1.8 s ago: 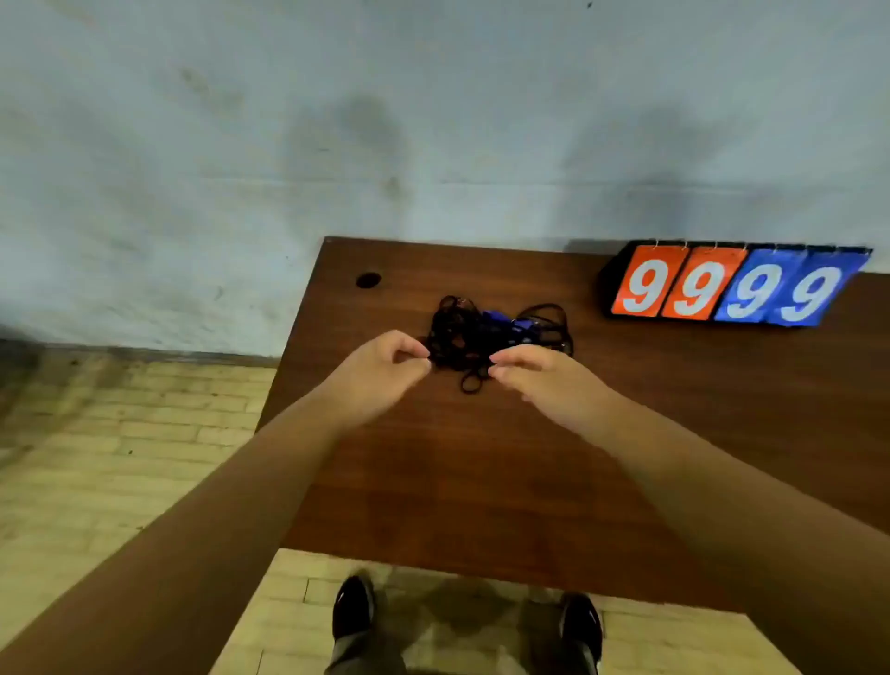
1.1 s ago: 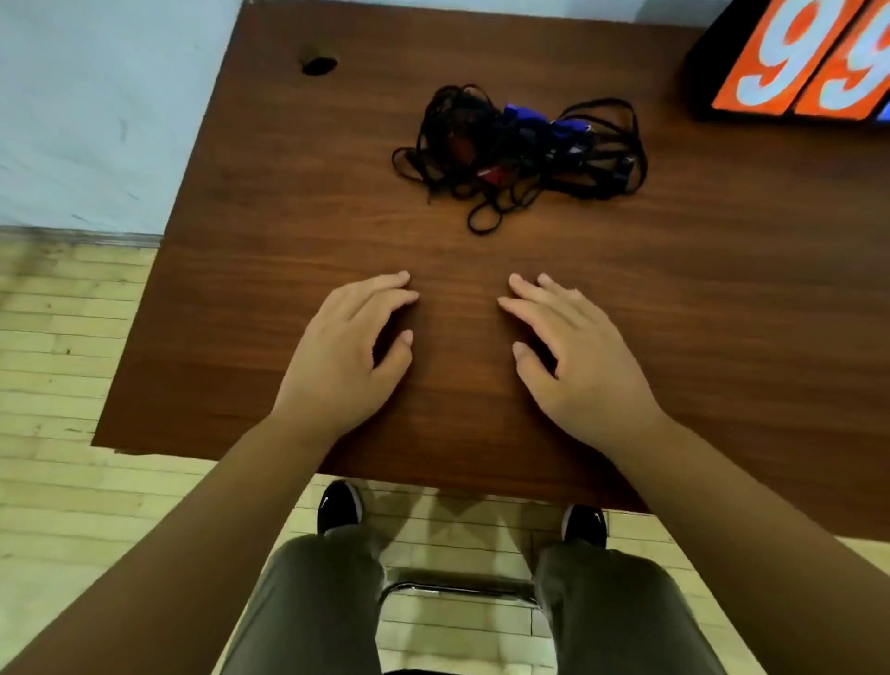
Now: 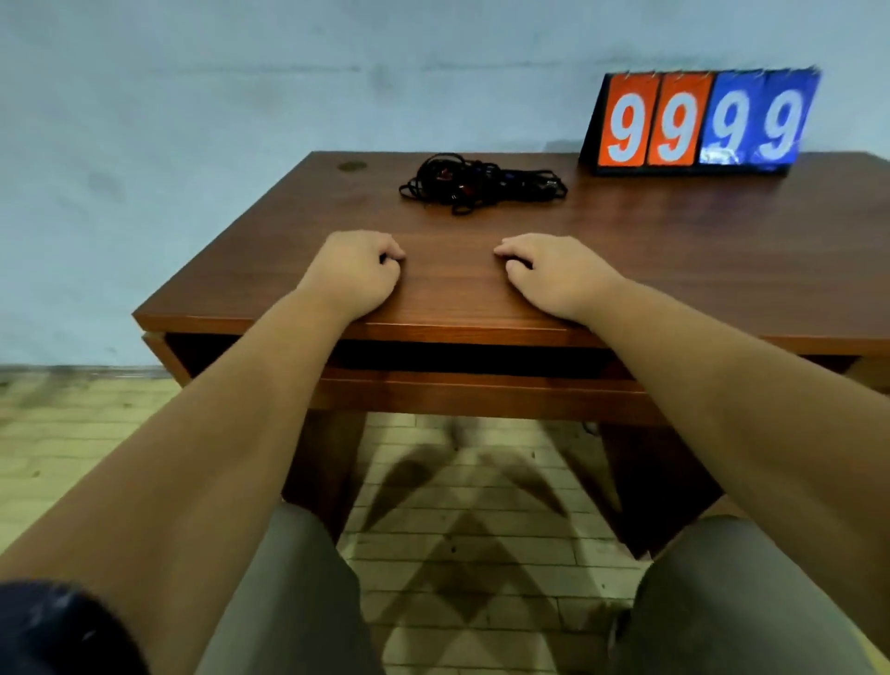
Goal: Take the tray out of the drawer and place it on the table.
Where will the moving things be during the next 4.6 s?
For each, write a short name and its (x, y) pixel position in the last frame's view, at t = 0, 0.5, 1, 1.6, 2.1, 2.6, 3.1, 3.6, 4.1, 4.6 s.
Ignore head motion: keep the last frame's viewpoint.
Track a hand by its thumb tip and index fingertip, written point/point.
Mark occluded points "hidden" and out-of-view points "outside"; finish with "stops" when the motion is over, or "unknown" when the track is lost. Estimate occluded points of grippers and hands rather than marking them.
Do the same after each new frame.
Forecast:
wooden pull-out drawer: (487, 397) (487, 397) (507, 395) (513, 461) (521, 515) (522, 535) stops
black plastic tray: hidden hidden hidden (488, 561) (488, 561) (488, 561) (488, 561) (474, 512) (471, 524) (492, 652)
left hand: (389, 258)/(400, 251) (377, 339)/(401, 322) (436, 427)/(419, 359) (409, 459)/(421, 425) (412, 511)/(416, 485) (409, 536)/(414, 511) (361, 423)/(362, 393) (303, 408)/(320, 395) (281, 381)/(291, 401) (284, 418)/(317, 450)
right hand: (510, 262)/(496, 248) (566, 341)/(543, 327) (558, 420)/(557, 371) (589, 430)/(569, 443) (613, 448)/(596, 476) (620, 456)/(596, 476) (618, 405)/(606, 394) (647, 413)/(621, 399) (649, 366)/(624, 400) (683, 410)/(664, 449)

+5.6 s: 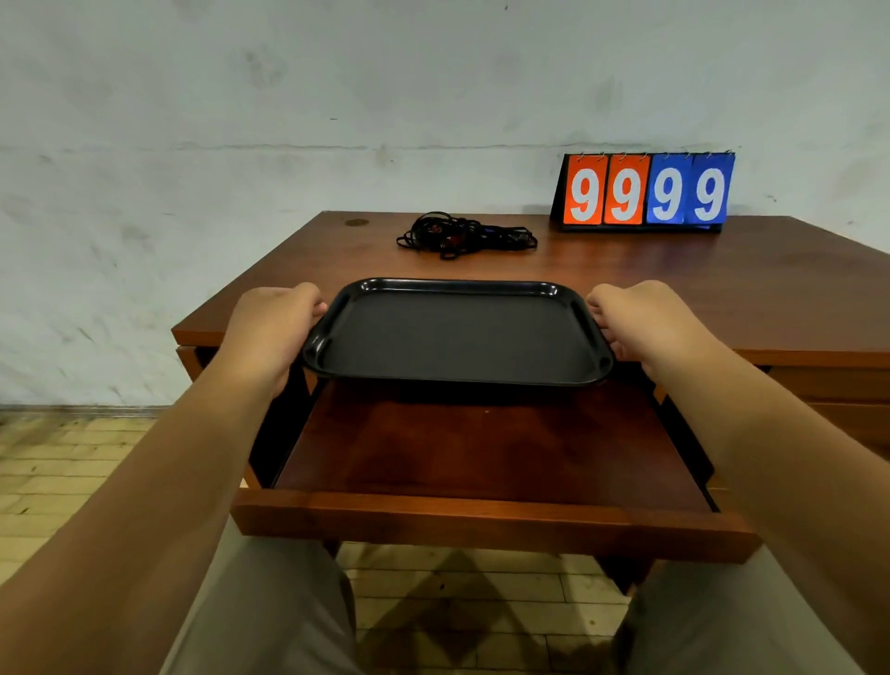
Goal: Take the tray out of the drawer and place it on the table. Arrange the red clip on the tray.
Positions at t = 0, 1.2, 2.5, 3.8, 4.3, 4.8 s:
wooden pull-out drawer: (489, 518) (489, 518) (489, 499) (487, 406) stops
black plastic tray: (458, 331) (454, 294) (461, 297) stops
left hand: (315, 300)/(318, 316) (331, 252)/(346, 272) (424, 498)/(426, 445) (418, 408)/(423, 381) (394, 363)/(418, 354) (408, 247)/(427, 252)
right hand: (595, 301)/(593, 311) (573, 291)/(557, 278) (504, 500)/(495, 457) (507, 407)/(497, 384) (555, 374)/(531, 367) (554, 252)/(532, 254)

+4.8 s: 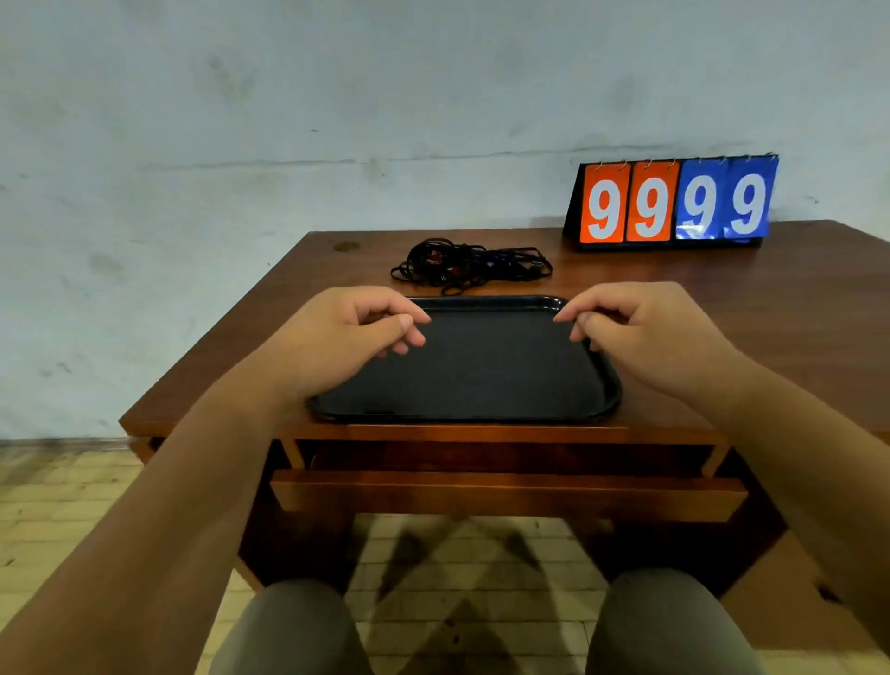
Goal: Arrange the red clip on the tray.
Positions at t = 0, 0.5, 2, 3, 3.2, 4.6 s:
red clip with metal ring: hidden hidden (455, 266) (470, 247) (476, 251) (491, 255)
left hand: (401, 315)/(426, 320) (420, 255)/(438, 255) (453, 278)/(464, 259) (470, 253)/(483, 235) (475, 263)/(481, 234) (431, 273)/(447, 261)
right hand: (585, 315)/(557, 317) (532, 266)/(511, 267) (504, 268)/(486, 267) (484, 249)/(482, 241) (484, 252)/(480, 246) (495, 259)/(495, 260)

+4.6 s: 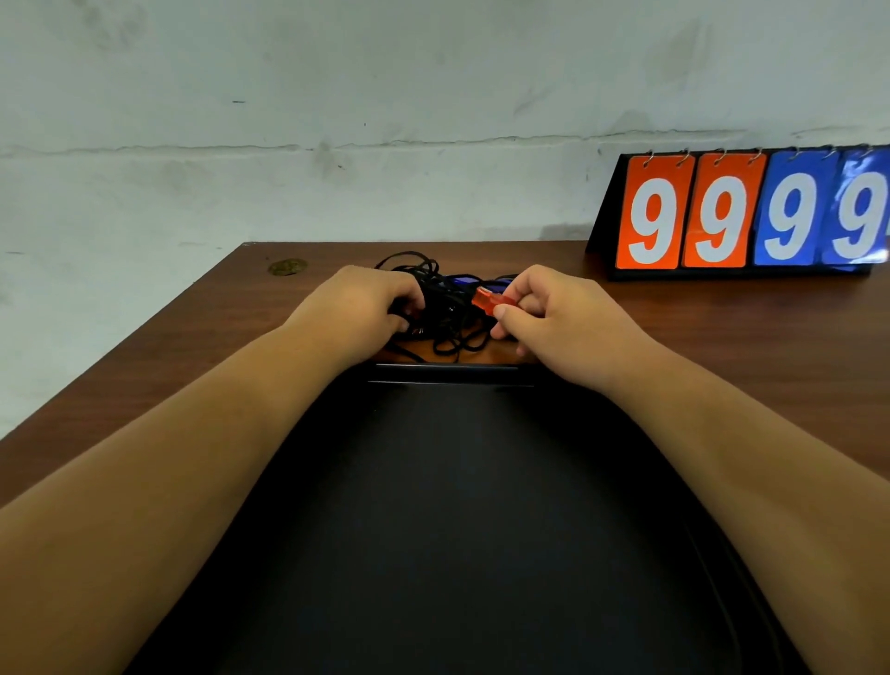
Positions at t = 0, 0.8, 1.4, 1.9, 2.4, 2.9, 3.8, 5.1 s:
red clip with metal ring: (489, 301) (499, 292) (522, 290) (420, 298) (327, 403) stops
red clip with metal ring: hidden (399, 276) (390, 241) (271, 274) (272, 405) (294, 409) (296, 411) (290, 407)
left hand: (399, 319)/(423, 300) (420, 290)/(432, 270) (405, 258)/(422, 221) (282, 304)/(273, 262) (265, 398)/(253, 382) (283, 386)/(272, 398) (277, 408)/(287, 387) (245, 381)/(263, 367)
right hand: (496, 307)/(496, 308) (507, 298)/(495, 286) (520, 301)/(521, 283) (408, 324)/(421, 289) (307, 388)/(342, 398) (306, 372)/(343, 401) (322, 382)/(339, 396) (346, 381)/(332, 390)

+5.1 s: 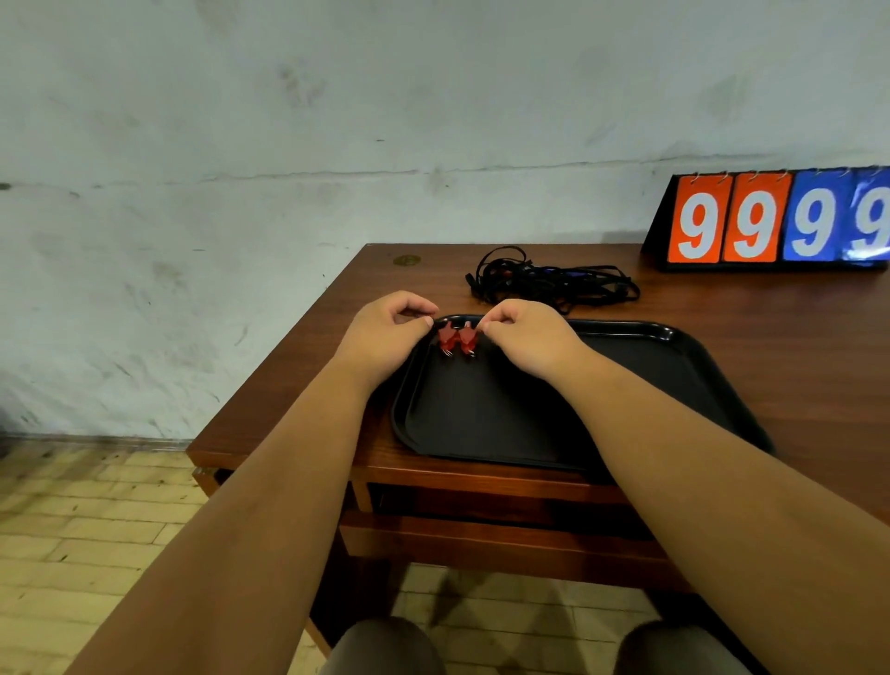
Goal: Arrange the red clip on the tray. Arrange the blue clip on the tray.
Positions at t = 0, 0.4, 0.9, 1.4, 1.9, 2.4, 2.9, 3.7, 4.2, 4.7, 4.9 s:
left hand: (428, 316)/(440, 308) (418, 303)/(430, 296) (502, 237)/(510, 233) (499, 250)/(514, 252) (498, 275)/(511, 269) (492, 250)/(510, 251) (499, 248)/(513, 238) (504, 254)/(510, 247) (492, 261)/(517, 258) (496, 267)/(512, 262) (493, 270)/(509, 268)
right hand: (487, 321)/(476, 328) (521, 283)/(510, 291) (599, 238)/(587, 242) (592, 266)/(580, 263) (586, 276)/(574, 267) (586, 276)/(571, 269) (591, 263)/(582, 262) (596, 257)/(581, 250) (594, 250)/(589, 259) (583, 271)/(576, 270) (586, 268)/(577, 265)

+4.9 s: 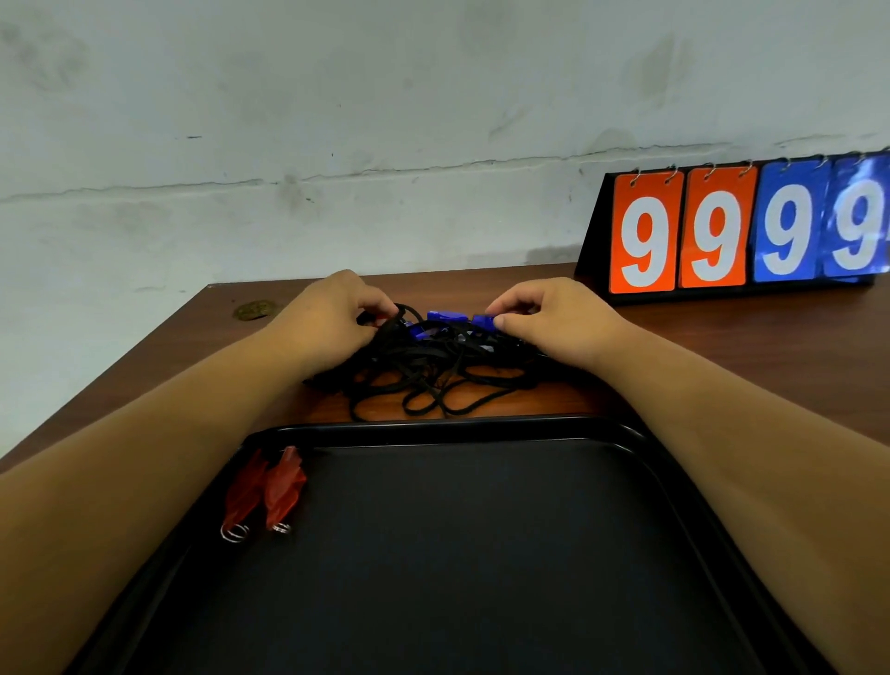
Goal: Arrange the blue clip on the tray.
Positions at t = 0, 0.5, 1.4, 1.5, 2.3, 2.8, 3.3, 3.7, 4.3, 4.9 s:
red clip with metal ring: (383, 309) (376, 285) (245, 393) (249, 412) (277, 467) (289, 492) (315, 491) (319, 490) stops
blue clip with metal ring: (485, 323) (508, 283) (384, 351) (360, 400) (370, 470) (373, 475) (378, 479) (391, 475) (384, 477) (370, 483)
left hand: (369, 324)/(393, 317) (374, 255)/(379, 265) (261, 385)/(285, 311) (266, 409)/(277, 338) (282, 444)/(297, 398) (307, 444)/(314, 429) (319, 440)/(330, 433) (320, 440)/(332, 437) (306, 426)/(324, 426) (251, 452)/(334, 442)
right hand: (499, 314)/(487, 309) (513, 289)/(509, 277) (380, 359)/(386, 332) (357, 414)/(363, 389) (363, 467)/(359, 433) (361, 468)/(352, 421) (385, 460)/(347, 446) (397, 452)/(380, 450) (384, 457)/(379, 461) (370, 447)/(368, 449)

